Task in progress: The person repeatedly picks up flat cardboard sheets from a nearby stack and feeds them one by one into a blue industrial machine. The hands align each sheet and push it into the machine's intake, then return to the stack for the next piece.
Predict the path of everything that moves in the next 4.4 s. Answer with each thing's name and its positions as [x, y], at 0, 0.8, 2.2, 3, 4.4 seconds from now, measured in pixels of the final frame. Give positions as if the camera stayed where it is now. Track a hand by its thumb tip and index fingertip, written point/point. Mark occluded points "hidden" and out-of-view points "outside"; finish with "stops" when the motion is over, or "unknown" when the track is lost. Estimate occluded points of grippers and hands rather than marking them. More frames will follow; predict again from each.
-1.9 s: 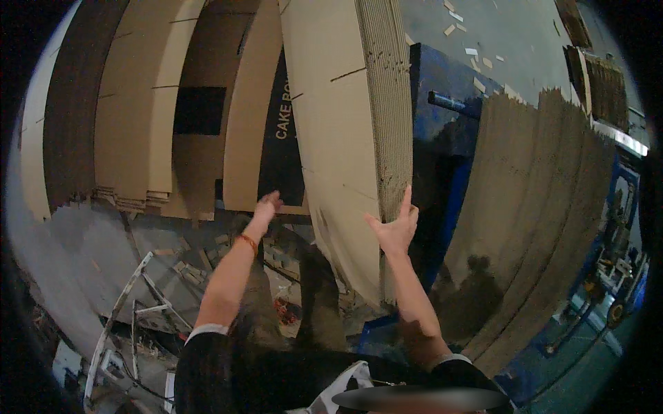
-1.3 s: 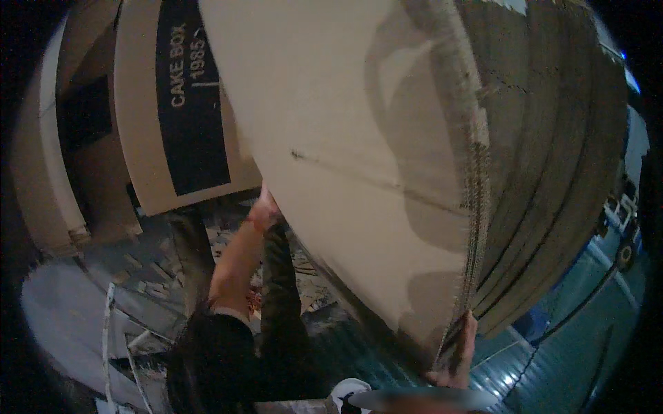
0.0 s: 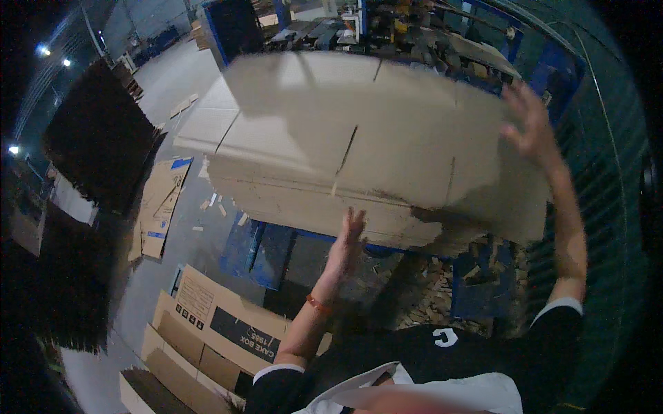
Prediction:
stack of flat cardboard sheets: [363, 140] [358, 113] [349, 110] stops
left hand: [342, 218]/[351, 209] [241, 143]/[226, 144] [172, 28]/[211, 20] [142, 29]/[148, 19] outside
right hand: [508, 125]/[506, 85] [507, 182]/[520, 192] outside outside [489, 173]/[506, 166]

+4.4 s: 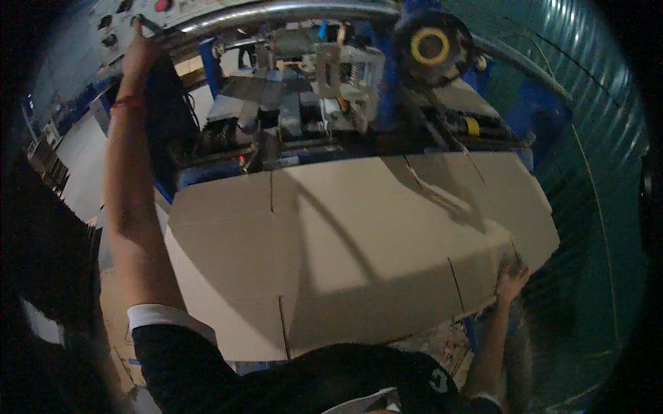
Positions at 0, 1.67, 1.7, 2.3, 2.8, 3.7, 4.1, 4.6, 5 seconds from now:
slotted cardboard sheet: [357, 248] [396, 279] [394, 273] [386, 235] [380, 162] hidden hidden hidden hidden
slotted cardboard sheet: hidden hidden hidden hidden [390, 254] [403, 258] [387, 263] [379, 251] [366, 243]
left hand: [158, 40]/[139, 20] [275, 358]/[281, 341] [291, 358]/[306, 339] [302, 313]/[315, 287] [289, 195]/[274, 169] [158, 319]/[161, 310] [307, 348]/[319, 332] [302, 342]/[305, 312] [240, 232]/[233, 230]
right hand: [504, 267]/[519, 258] [471, 327]/[469, 312] [471, 326]/[467, 311] [460, 283]/[458, 266] [428, 194]/[428, 174] [570, 245]/[573, 235] [458, 330]/[454, 325] [490, 240]/[490, 229] [482, 209]/[484, 203]

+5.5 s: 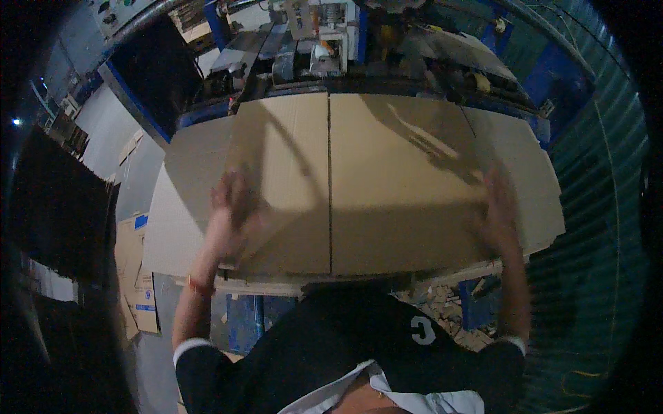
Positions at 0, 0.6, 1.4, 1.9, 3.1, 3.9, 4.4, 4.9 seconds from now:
slotted cardboard sheet: [352, 181] [347, 138] [302, 46] hidden hidden hidden hidden hidden
slotted cardboard sheet: hidden [353, 235] [356, 189] [355, 202] [344, 86] hidden hidden hidden
slotted cardboard sheet: hidden hidden hidden hidden [358, 193] [355, 199] [349, 195] [348, 118]
left hand: [263, 213]/[245, 178] [281, 198]/[270, 158] [153, 241]/[139, 245] [162, 251]/[166, 240] [223, 174]/[195, 156] [149, 242]/[150, 232] [265, 271]/[281, 251] [279, 154]/[276, 121]
right hand: [469, 218]/[483, 181] [437, 207]/[438, 173] [558, 223]/[558, 221] [525, 263]/[536, 253] [482, 174]/[495, 156] [562, 239]/[571, 228] [436, 276]/[429, 263] [423, 165]/[422, 138]

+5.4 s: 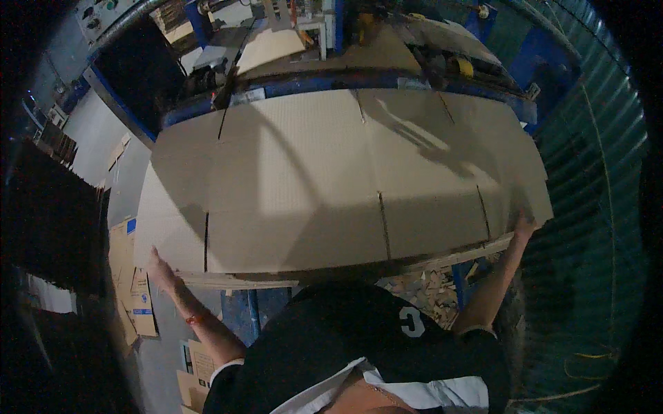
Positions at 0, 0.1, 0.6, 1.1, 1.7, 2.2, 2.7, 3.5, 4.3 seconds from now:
slotted cardboard sheet: [342, 181] [338, 177] [327, 176] [328, 188] [334, 153] [333, 143] [329, 60] hidden hidden
slotted cardboard sheet: hidden hidden hidden hidden hidden [335, 238] [344, 178] [336, 187] [330, 108]
left hand: [151, 247]/[146, 247] [148, 247]/[143, 248] [89, 193]/[87, 182] [160, 256]/[151, 240] [265, 225]/[276, 197] [255, 212]/[266, 187] [147, 218]/[125, 224] [168, 260]/[157, 248] [261, 144]/[261, 114]
right hand: [527, 209]/[539, 208] [527, 208]/[538, 205] [554, 199]/[565, 213] [514, 246]/[526, 233] [409, 224]/[403, 197] [417, 206]/[412, 183] [516, 188]/[527, 185] [527, 243]/[544, 235] [404, 153]/[404, 128]

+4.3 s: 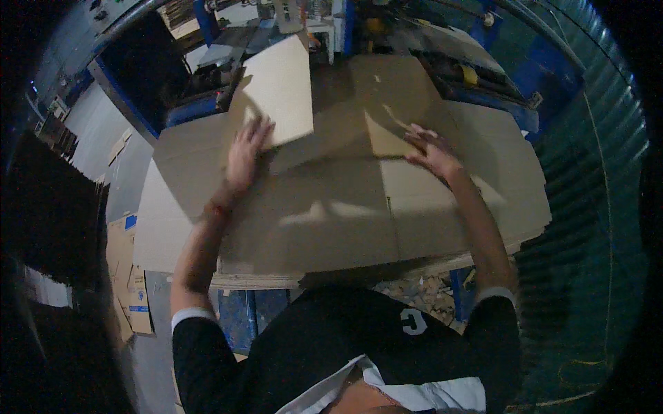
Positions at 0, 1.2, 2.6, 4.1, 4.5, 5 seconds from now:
slotted cardboard sheet: [342, 212] [336, 186] [322, 74] hidden hidden hidden
slotted cardboard sheet: hidden hidden [323, 183] [335, 188] [337, 141] [340, 133]
left hand: [266, 146]/[267, 115] [116, 219]/[117, 208] [243, 132]/[219, 111] [254, 265]/[266, 248] [254, 212]/[266, 187] [255, 193]/[262, 161]
right hand: [408, 159]/[408, 134] [563, 207]/[569, 196] [430, 143]/[435, 122] [416, 272]/[407, 267] [411, 209]/[409, 174] [413, 197]/[412, 166]

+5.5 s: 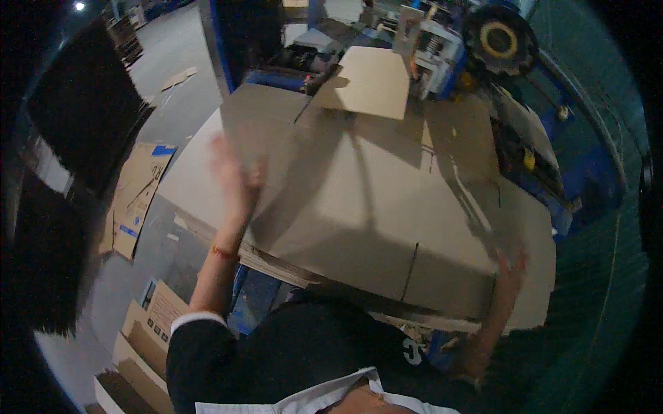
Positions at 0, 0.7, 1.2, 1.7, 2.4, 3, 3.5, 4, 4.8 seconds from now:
slotted cardboard sheet: [373, 212] [362, 202] [376, 228] [387, 205] [461, 123] hidden hidden hidden hidden
slotted cardboard sheet: hidden hidden hidden hidden [430, 222] [426, 224] [442, 222] [379, 213] [387, 193]
left hand: [261, 161]/[229, 135] [164, 165]/[160, 163] [252, 242]/[265, 224] [289, 234]/[313, 220] [283, 149]/[267, 117] [155, 201]/[156, 204] [121, 174]/[127, 164] [187, 215]/[186, 206] [288, 226]/[312, 207]
right hand: [497, 258]/[511, 245] [540, 301]/[542, 306] [448, 335]/[457, 321] [430, 301]/[440, 273] [450, 213]/[455, 191] [514, 325]/[524, 326] [542, 313]/[545, 316] [532, 334]/[542, 327] [443, 293]/[461, 256]

